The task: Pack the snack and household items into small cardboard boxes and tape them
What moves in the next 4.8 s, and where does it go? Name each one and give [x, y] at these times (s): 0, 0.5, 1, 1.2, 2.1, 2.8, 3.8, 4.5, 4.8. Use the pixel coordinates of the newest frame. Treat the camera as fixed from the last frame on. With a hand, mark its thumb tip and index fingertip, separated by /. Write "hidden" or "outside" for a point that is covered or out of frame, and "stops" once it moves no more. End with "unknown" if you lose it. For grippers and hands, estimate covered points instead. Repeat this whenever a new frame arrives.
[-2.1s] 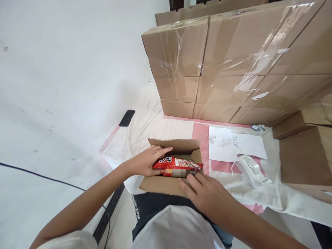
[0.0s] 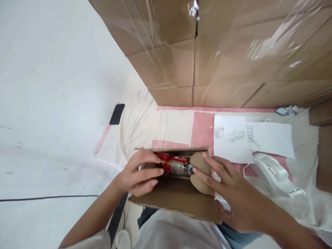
small cardboard box: [175, 183] [176, 165] [169, 168] [169, 168] [169, 168] [169, 168] [177, 165] [173, 160] [170, 163]
strip of clear tape: hidden hidden hidden hidden [319, 207] [315, 214] hidden [194, 165] [199, 162]
left hand: [152, 182]/[160, 176] [159, 172]/[168, 155] [229, 222]/[240, 235] [297, 221]/[306, 187] [283, 197]/[280, 162] [294, 201]/[292, 170] [164, 193]/[163, 196] [196, 167]/[195, 163] [199, 166]/[193, 159]
right hand: [218, 197]/[195, 172] [201, 170]/[210, 153] [318, 192]/[298, 189] [297, 182]/[286, 189] [316, 203]/[325, 225] [316, 213]/[309, 224] [200, 173]/[196, 152] [206, 169]/[197, 143] [204, 170]/[197, 144]

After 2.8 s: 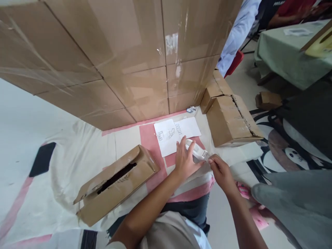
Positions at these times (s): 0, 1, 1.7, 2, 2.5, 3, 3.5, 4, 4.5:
small cardboard box: [117, 184] [123, 176] [122, 175] [119, 179] [114, 181] [119, 177] [122, 176] [115, 180] [115, 180]
sheet of blue-bordered labels: [188, 129] [188, 129] [188, 129] [188, 129] [188, 129] [188, 129] [188, 129] [187, 128] [174, 124]
strip of clear tape: [208, 160] hidden [129, 167] [131, 163] [135, 164] [132, 162] [135, 167] stops
left hand: [205, 158]/[195, 141] [96, 204]/[97, 208] [136, 168]/[134, 166] [135, 167]/[132, 163] [138, 165]/[137, 164] [135, 159]/[134, 152] [130, 156]/[131, 153] [190, 168]/[194, 169] [181, 143]/[177, 136]
right hand: [209, 159]/[211, 167] [137, 171]/[127, 157] [146, 167]/[129, 149] [145, 168]/[130, 150] [144, 168]/[132, 150] [145, 167]/[132, 150] [170, 153]/[164, 145] [186, 121]/[184, 120] [190, 127]/[185, 123]

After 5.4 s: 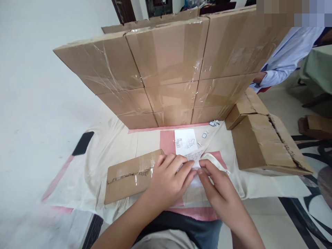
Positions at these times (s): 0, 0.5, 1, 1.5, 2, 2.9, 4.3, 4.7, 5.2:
sheet of blue-bordered labels: [193, 163] [187, 161] [193, 173] [187, 161] [188, 161] [188, 157] [185, 151] [194, 159] [206, 142]
left hand: [194, 169]/[193, 163] [191, 169]/[189, 167] [190, 170]/[191, 174] [194, 176]/[188, 170] [195, 177]/[191, 173] [198, 175]/[198, 171] [195, 167]/[194, 161] [193, 166]/[196, 164] [179, 153]/[183, 156]
right hand: [198, 169]/[194, 173] [199, 175]/[195, 174] [198, 176]/[195, 171] [197, 175]/[200, 180] [198, 177]/[197, 181] [202, 177]/[202, 179] [201, 168]/[209, 156] [200, 173]/[207, 160] [217, 139]/[220, 131]

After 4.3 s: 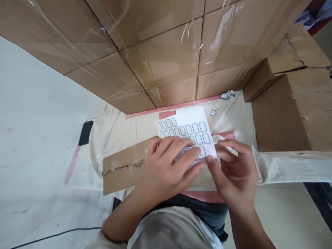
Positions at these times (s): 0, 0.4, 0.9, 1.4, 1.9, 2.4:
small cardboard box: [132, 166] [132, 166] [132, 166] [132, 166] [140, 169] [140, 170]
sheet of blue-bordered labels: [187, 137] [198, 146] [215, 121] [192, 130] stops
small label sticker: hidden hidden [182, 143] [186, 165] [168, 167] [167, 168]
left hand: [198, 159]/[196, 153] [196, 159]/[200, 155] [175, 144]/[182, 146] [178, 165]/[180, 162] [152, 166]/[154, 145] [153, 173]/[155, 146]
right hand: [208, 159]/[220, 145] [205, 166]/[216, 151] [231, 116]/[236, 106] [185, 163]/[192, 176] [179, 159]/[174, 164] [175, 159]/[172, 165]

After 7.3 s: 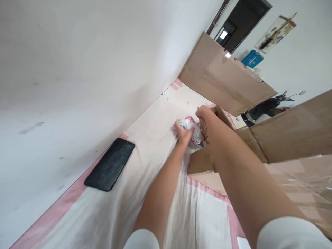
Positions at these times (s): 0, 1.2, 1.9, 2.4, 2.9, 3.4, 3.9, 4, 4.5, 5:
pink wet wipes pack: [191, 131] hidden hidden outside outside outside outside stops

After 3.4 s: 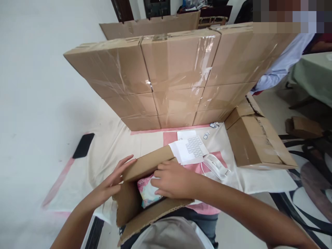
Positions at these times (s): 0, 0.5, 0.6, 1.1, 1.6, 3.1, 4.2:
small cardboard box: [150, 194] [165, 190] [165, 189] [162, 177] [160, 179] stops
pink wet wipes pack: [153, 190] [164, 179] stops
left hand: [126, 181]/[135, 161] [140, 165]/[146, 161] [134, 170]/[149, 172] [161, 194]/[169, 177] [219, 230]/[226, 221] [225, 176]/[218, 157] [191, 228]/[191, 224]
right hand: [158, 193]/[156, 184] [176, 212]/[182, 174] [173, 201]/[190, 169] [199, 174]/[201, 164] [226, 167]/[223, 171] [230, 177]/[239, 186] [195, 231]/[206, 233]

